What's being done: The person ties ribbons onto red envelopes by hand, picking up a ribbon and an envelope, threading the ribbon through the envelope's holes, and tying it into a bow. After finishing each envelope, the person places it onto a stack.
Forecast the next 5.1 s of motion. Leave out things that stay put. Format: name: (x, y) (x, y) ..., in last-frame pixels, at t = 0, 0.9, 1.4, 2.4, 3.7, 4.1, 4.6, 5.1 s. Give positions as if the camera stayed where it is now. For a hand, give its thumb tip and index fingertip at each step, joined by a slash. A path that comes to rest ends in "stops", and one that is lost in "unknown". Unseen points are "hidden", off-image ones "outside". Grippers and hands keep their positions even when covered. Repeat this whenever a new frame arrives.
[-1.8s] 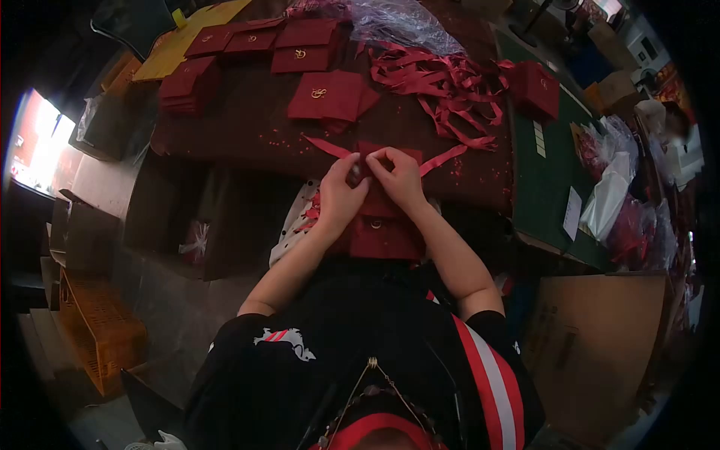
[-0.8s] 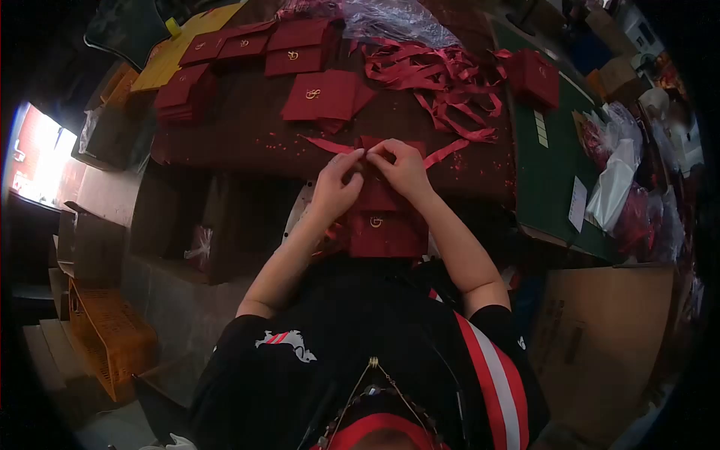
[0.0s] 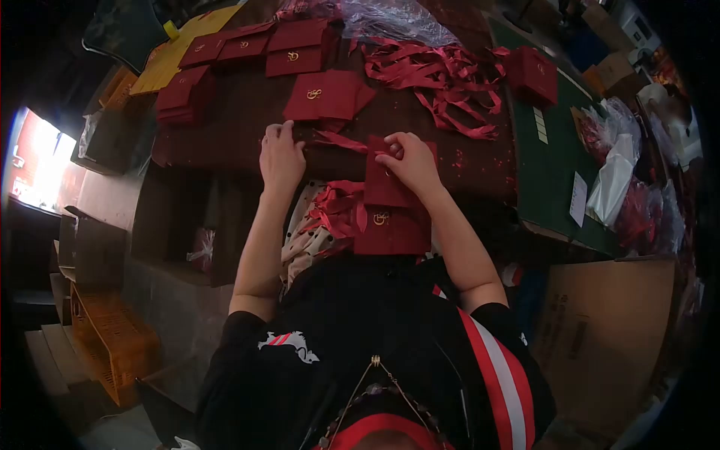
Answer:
red paper envelope with gold logo: (396, 174) (407, 162) (400, 149) (404, 149) (403, 156) (408, 158) (391, 222) (384, 223)
red satin ribbon: (353, 145) (377, 140) (375, 137) (379, 138) (384, 136) (363, 165) (339, 196) (354, 218)
left hand: (298, 138)/(295, 127) (379, 173)/(376, 150) (379, 182)/(366, 159) (371, 176)/(369, 158) (366, 165)/(368, 160) (311, 164)/(313, 160) (395, 245)/(405, 216) (348, 138)/(345, 103)
right hand: (378, 160)/(388, 144) (445, 184)/(443, 175) (388, 165)/(388, 157) (382, 172)/(381, 166) (389, 170)/(398, 148) (395, 172)/(416, 136) (471, 128)/(477, 123) (444, 93)/(449, 85)

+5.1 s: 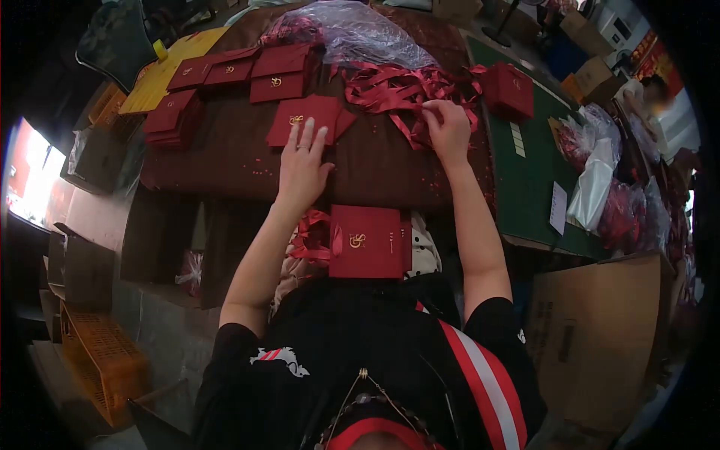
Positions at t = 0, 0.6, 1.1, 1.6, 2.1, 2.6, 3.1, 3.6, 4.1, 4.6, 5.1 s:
red paper envelope with gold logo: (304, 120) (328, 153) (343, 166) (348, 172) (363, 183) (367, 185) (368, 189) (370, 189) stops
red satin ribbon: (412, 126) (406, 161) (404, 137) (404, 136) (397, 146) (395, 146) (396, 149) (398, 150) stops
left hand: (329, 163)/(325, 129) (347, 194)/(348, 173) (325, 162)/(307, 142) (331, 174)/(309, 156) (350, 185)/(330, 159) (354, 189)/(347, 161) (352, 182)/(348, 167) (353, 184)/(348, 165) (353, 186)/(348, 165) stops
right hand: (420, 116)/(425, 108) (412, 157)/(416, 154) (401, 172)/(399, 166) (395, 164)/(398, 156) (362, 175)/(363, 169) (361, 171)/(368, 170) (364, 178)/(370, 176) stops

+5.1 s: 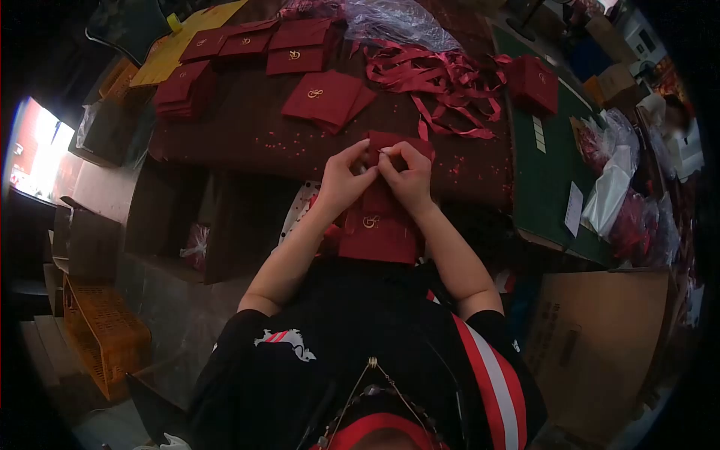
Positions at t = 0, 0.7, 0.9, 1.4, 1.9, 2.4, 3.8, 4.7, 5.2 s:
red paper envelope with gold logo: (388, 174) (387, 175) (387, 175) (388, 178) (395, 181) (398, 182) (409, 153) (405, 157) (403, 164)
red satin ribbon: (424, 133) (424, 133) (426, 134) (427, 136) (431, 137) (355, 146) (379, 123) (372, 134) (372, 140)
left hand: (375, 169)/(368, 142) (369, 162)/(371, 144) (368, 164)/(369, 147) (365, 168)/(370, 149) (367, 163)/(370, 151) (327, 135)/(328, 135) (376, 178)/(366, 148) (369, 177)/(369, 165) (360, 172)/(366, 163)
right hand: (383, 156)/(387, 155) (378, 162)/(384, 160) (378, 160)/(383, 158) (374, 168)/(378, 163) (384, 157)/(388, 153) (385, 169)/(398, 153) (387, 163)/(387, 154) (378, 171)/(380, 164) (375, 174)/(383, 158)

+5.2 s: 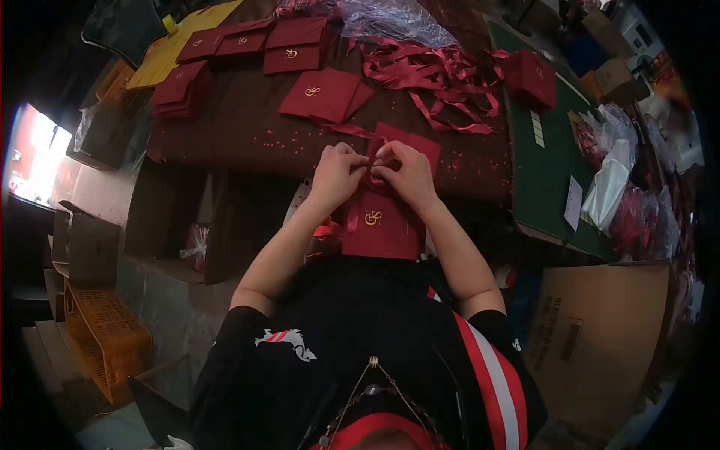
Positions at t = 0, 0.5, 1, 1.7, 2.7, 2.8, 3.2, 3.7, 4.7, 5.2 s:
red paper envelope with gold logo: (402, 161) (404, 162) (412, 158) (383, 175) (382, 179) (381, 179) (381, 178) (385, 181) (395, 184) (400, 183)
red satin ribbon: (370, 137) (351, 158) (384, 147) hidden hidden hidden hidden hidden hidden hidden
red satin ribbon: hidden hidden (432, 115) (423, 113) (455, 149) (456, 148) (453, 149) (452, 150) (456, 159) (354, 147)
left hand: (359, 169)/(364, 160) (298, 150)/(300, 149) (370, 180)/(380, 168) (362, 146)/(352, 134) (366, 166)/(352, 151) (365, 167)/(352, 150) (366, 169)/(360, 149) (367, 167)/(364, 148) (360, 158)/(367, 151) (323, 145)/(324, 122)
right hand: (374, 171)/(382, 155) (389, 166)/(396, 147) (452, 124)/(453, 120) (425, 125)/(421, 119) (380, 154)/(379, 144) (378, 154)/(379, 147) (376, 158)/(381, 155) (376, 163)/(382, 160) (377, 163)/(384, 157) (387, 166)/(394, 154)

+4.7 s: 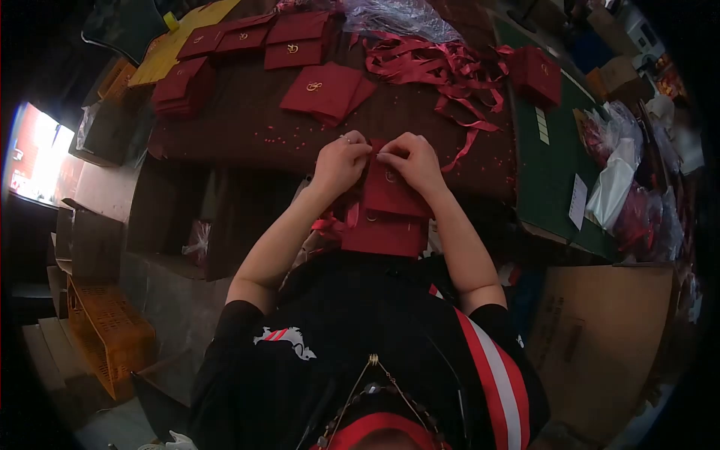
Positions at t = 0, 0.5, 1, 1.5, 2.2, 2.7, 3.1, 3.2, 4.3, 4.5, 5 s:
red paper envelope with gold logo: (397, 180) (403, 180) (411, 177) (408, 170) (396, 167) (403, 166) (410, 155) (410, 156) (417, 157) (414, 159) (404, 164)
red satin ribbon: (459, 155) (355, 143) (404, 159) (410, 156) (385, 145) (386, 146) (386, 130) (385, 129) (392, 135) (392, 136) (392, 145)
left hand: (362, 154)/(369, 146) (324, 141)/(325, 117) (390, 182)/(385, 157) (387, 172)/(381, 149) (378, 184)/(362, 170) (375, 197)/(366, 170) (371, 183)/(369, 163) (372, 179)/(372, 160) (368, 172)/(374, 160) (373, 172)/(380, 162) (367, 170)/(368, 169)
right hand: (379, 159)/(386, 153) (389, 162)/(396, 149) (457, 148)/(477, 167) (447, 165)/(467, 177) (406, 153)/(396, 139) (386, 174)/(389, 169) (391, 166)/(393, 162) (393, 162)/(394, 158) (389, 172)/(396, 165) (388, 173)/(396, 167) (398, 165)/(417, 129)

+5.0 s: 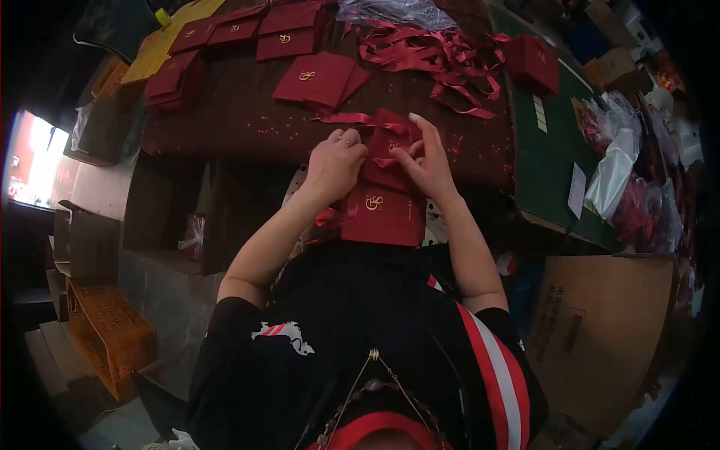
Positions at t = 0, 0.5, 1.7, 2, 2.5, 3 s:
red paper envelope with gold logo: (399, 152) (408, 156) (394, 210) stops
red paper envelope with gold logo: (315, 79) (315, 79) (348, 116) (362, 123) (377, 139) (380, 143)
red satin ribbon: (387, 133) (379, 145) (364, 212) stops
red satin ribbon: hidden hidden (432, 145) (435, 141) (452, 141) (445, 142)
left hand: (362, 158)/(362, 157) (332, 151)/(337, 122) (389, 167)/(371, 131) (356, 120)/(330, 100) (358, 136)/(340, 118) (364, 142)/(353, 114)
right hand: (393, 152)/(412, 116) (393, 155)/(409, 125) (447, 123)/(446, 118) (417, 106)/(425, 104) (387, 116)/(388, 109) (375, 127)/(381, 124)

